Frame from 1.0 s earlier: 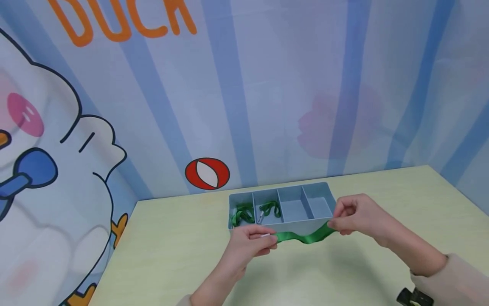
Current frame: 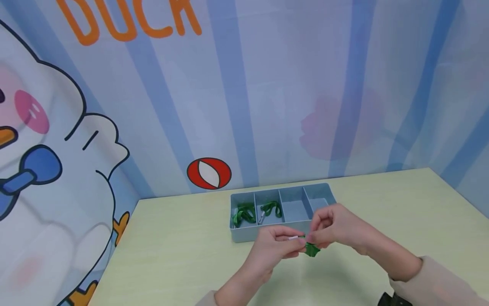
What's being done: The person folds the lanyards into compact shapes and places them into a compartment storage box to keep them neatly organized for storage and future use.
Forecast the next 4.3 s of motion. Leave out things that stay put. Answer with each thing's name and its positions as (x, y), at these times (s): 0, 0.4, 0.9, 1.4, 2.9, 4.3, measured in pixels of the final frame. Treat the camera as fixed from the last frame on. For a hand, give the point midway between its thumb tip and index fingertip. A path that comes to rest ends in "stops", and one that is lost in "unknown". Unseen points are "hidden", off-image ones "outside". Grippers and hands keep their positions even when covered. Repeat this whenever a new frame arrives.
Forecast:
green lanyard with white clip: (310, 247) (307, 241) (311, 242) (308, 238) (310, 235) (308, 234)
left hand: (299, 229) (299, 227) (301, 227) (292, 221) (287, 227) (296, 227)
right hand: (303, 230) (302, 227) (301, 229) (309, 230) (324, 223) (312, 228)

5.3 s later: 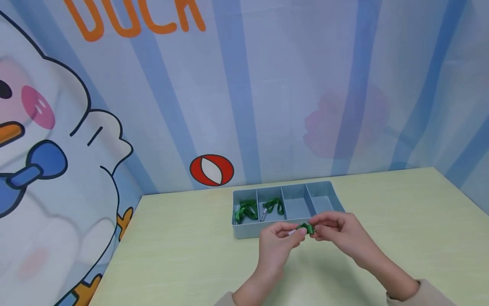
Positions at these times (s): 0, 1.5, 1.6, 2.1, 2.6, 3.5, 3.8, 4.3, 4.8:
green lanyard with white clip: (306, 229) (311, 227) (311, 227) (310, 229) (308, 231) (309, 230) (311, 228) (312, 231) (314, 236)
left hand: (299, 221) (299, 222) (299, 222) (299, 222) (299, 224) (300, 223) (301, 222) (303, 225) (307, 235)
right hand: (306, 218) (306, 220) (306, 219) (306, 222) (307, 220) (318, 224) (312, 216) (310, 220) (310, 225)

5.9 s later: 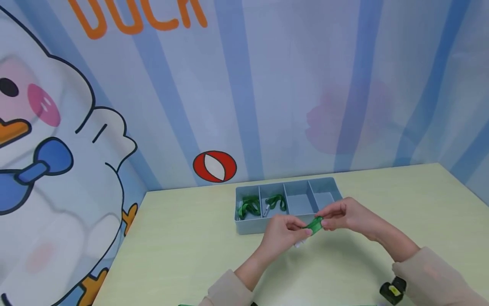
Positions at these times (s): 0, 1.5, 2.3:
green lanyard with white clip: (314, 226) (301, 195) (304, 197)
left hand: (306, 224) (296, 192) (293, 196)
right hand: (313, 214) (331, 192) (332, 191)

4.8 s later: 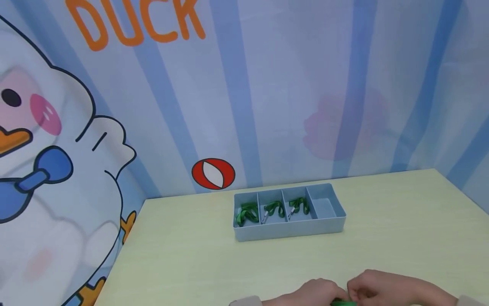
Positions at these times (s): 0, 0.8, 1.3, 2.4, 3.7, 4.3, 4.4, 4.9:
green lanyard with white clip: (344, 303) (343, 291) (311, 284) (304, 253) (305, 243) (307, 243) (308, 244) (312, 242)
left hand: (341, 299) (332, 291) (293, 282) (230, 264) (219, 244) (220, 244) (221, 245) (225, 251)
right hand: (347, 293) (351, 274) (362, 260) (381, 232) (383, 226) (385, 223) (386, 222) (390, 216)

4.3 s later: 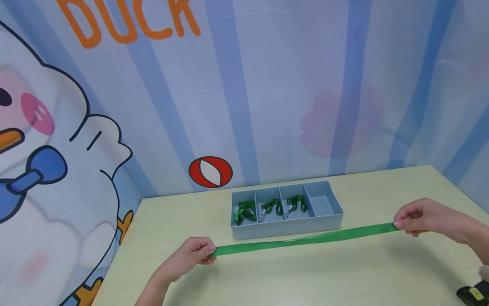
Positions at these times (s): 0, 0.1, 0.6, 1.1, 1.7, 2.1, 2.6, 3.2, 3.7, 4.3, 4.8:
green lanyard with white clip: (304, 241) (306, 242) (310, 240) (310, 236) (311, 244) (311, 249) (313, 257) (312, 255) (316, 257) stops
left hand: (218, 243) (219, 244) (222, 250) (221, 244) (229, 239) (245, 232) (273, 230) (305, 228) (309, 226) (304, 219) (306, 223)
right hand: (382, 220) (383, 219) (387, 214) (387, 211) (378, 203) (363, 200) (339, 208) (306, 218) (303, 219) (303, 214) (303, 219)

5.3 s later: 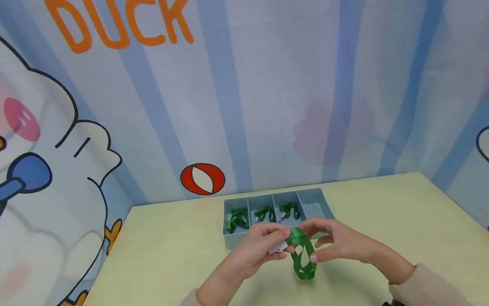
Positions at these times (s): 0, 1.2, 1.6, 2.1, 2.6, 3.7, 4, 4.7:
green lanyard with white clip: (303, 253) (311, 252) (308, 247) (300, 242) (298, 238) (304, 245) (304, 244) (304, 250)
left hand: (289, 226) (260, 240) (260, 248) (250, 244) (254, 244) (272, 241) (282, 238) (298, 238)
right hand: (298, 234) (355, 253) (341, 235) (340, 229) (330, 215) (326, 222) (316, 225) (296, 233)

